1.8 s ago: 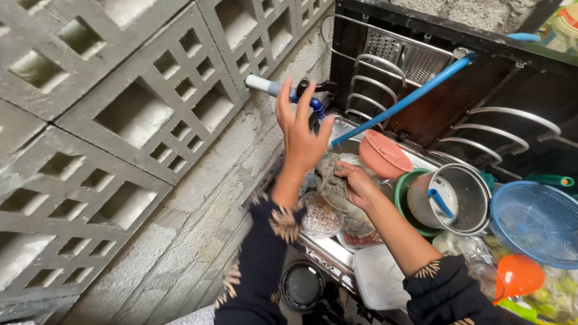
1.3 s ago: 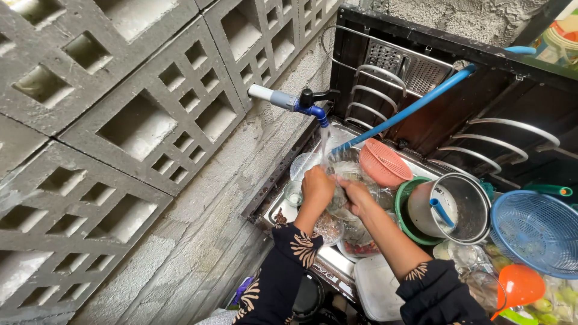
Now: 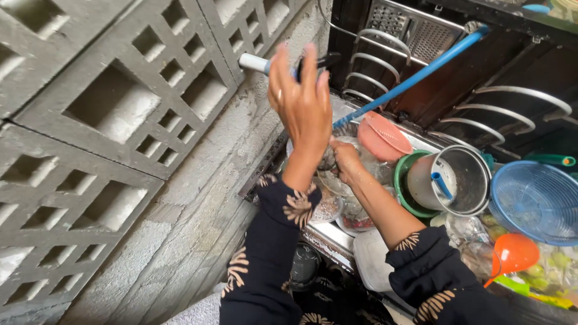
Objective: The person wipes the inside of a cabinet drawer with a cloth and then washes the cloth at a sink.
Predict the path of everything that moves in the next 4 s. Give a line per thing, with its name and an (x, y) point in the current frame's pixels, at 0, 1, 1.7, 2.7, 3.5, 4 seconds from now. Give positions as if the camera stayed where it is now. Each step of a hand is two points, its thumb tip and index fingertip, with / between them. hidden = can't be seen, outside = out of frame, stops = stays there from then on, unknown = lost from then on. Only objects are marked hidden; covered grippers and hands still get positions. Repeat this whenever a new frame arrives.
grey-green cloth: (329, 161) (309, 158) (299, 162) (303, 143) hidden hidden
short blue hose: (442, 186) (436, 186) (319, 150) (312, 139) (314, 136) (328, 131)
left hand: (326, 77)/(311, 59) (323, 157)/(312, 162) (308, 163)/(300, 160) (322, 148)/(311, 140) (317, 153)/(306, 138) (328, 149)/(321, 134)
right hand: (330, 138)/(323, 146) (431, 190)/(437, 184) (314, 151)/(313, 140) (309, 130)/(299, 117) (316, 131)/(308, 122) (328, 122)/(319, 118)

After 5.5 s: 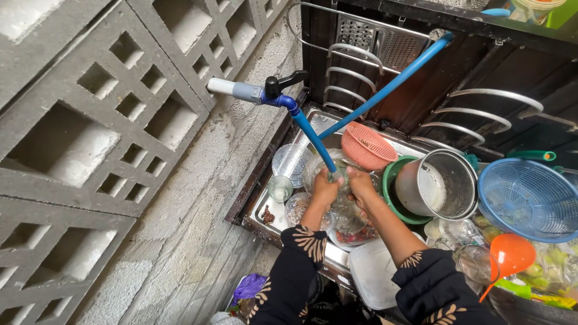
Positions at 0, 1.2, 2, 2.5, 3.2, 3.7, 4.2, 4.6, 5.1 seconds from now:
grey-green cloth: (340, 180) (332, 183) (345, 187) (341, 199) (345, 205) (328, 194) (332, 194) (328, 192) (361, 191)
left hand: (342, 179)/(338, 175) (322, 167)/(318, 162) (344, 177)/(339, 167) (338, 187)/(329, 178) (345, 186)/(339, 194) (321, 177)/(322, 183) (328, 193)/(328, 178) (299, 124)/(299, 94) (315, 100)/(296, 75)
right hand: (347, 168)/(343, 176) (332, 173)/(329, 170) (345, 169)/(337, 169) (353, 170)/(343, 180) (341, 185)/(330, 189) (326, 177)/(323, 181) (327, 176)/(318, 177) (322, 170)/(320, 175) (361, 167)/(363, 178)

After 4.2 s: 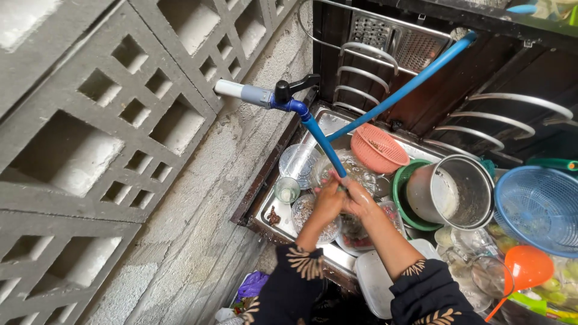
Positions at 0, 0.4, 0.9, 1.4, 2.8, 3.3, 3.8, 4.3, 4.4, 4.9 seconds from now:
grey-green cloth: (342, 191) (337, 190) (372, 189) (377, 191) (397, 166) (418, 151) (484, 248) outside outside outside
left hand: (338, 191)/(339, 175) (314, 122)/(316, 91) (331, 96)/(311, 70) (381, 180)/(380, 174) (414, 164)/(405, 179) (433, 150)/(422, 166) (488, 259)/(485, 227) outside outside outside
right hand: (337, 173)/(328, 174) (332, 167)/(329, 171) (372, 165)/(374, 177) (425, 196)/(387, 188) (440, 237)/(430, 226) (435, 246)/(433, 236) (516, 323)/(513, 304) outside outside outside

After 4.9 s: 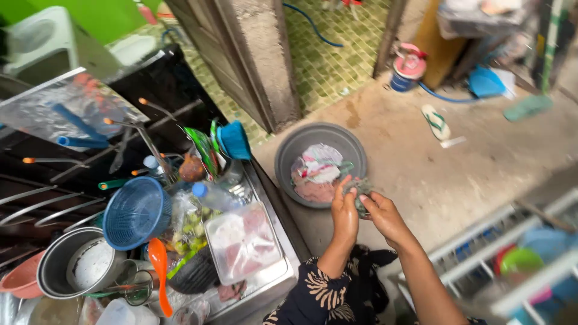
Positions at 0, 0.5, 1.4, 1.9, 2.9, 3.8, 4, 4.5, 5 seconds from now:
grey-green cloth: (360, 192) (354, 111) (527, 11) outside outside outside outside outside outside
left hand: (351, 191)/(351, 175) (355, 115)/(345, 102) (526, 5)/outside outside outside outside outside outside outside
right hand: (363, 197)/(355, 194) (356, 113)/(353, 109) (529, 10)/(531, 10) outside outside outside outside outside outside

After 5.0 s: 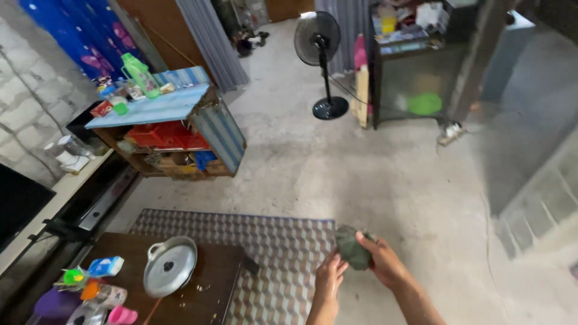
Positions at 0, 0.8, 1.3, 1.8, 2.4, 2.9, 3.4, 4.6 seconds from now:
grey-green cloth: (353, 247) (289, 96) (269, 53) (264, 40) (270, 14) (264, 4) outside outside
left hand: (336, 258)/(335, 251) (277, 102)/(282, 103) (253, 75)/(257, 76) (249, 41)/(253, 43) (259, 24)/(262, 25) (253, 8)/(256, 9) outside outside
right hand: (360, 236)/(350, 241) (294, 88)/(288, 92) (271, 47)/(265, 51) (264, 37)/(263, 40) (271, 12)/(270, 13) (265, 2)/(265, 4) outside outside

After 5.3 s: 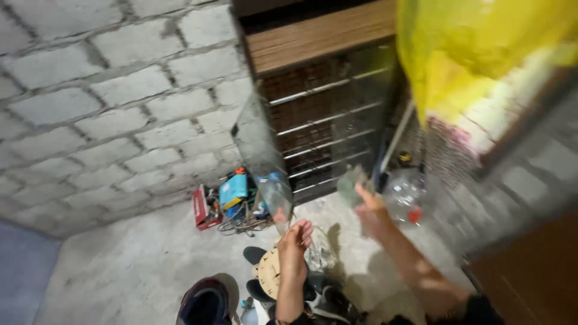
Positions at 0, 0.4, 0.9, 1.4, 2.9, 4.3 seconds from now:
grey-green cloth: (353, 185) (335, 58) (282, 47) (288, 39) (283, 68) (305, 71)
left hand: (295, 227)/(303, 221) (291, 166)/(296, 162) (304, 97)/(307, 93) (288, 81)/(290, 79) (271, 58)/(271, 56) (275, 61)/(276, 60)
right hand: (357, 209)/(356, 190) (324, 65)/(339, 46) (299, 63)/(286, 50) (300, 56)/(294, 51) (293, 78)/(283, 71) (316, 83)/(310, 73)

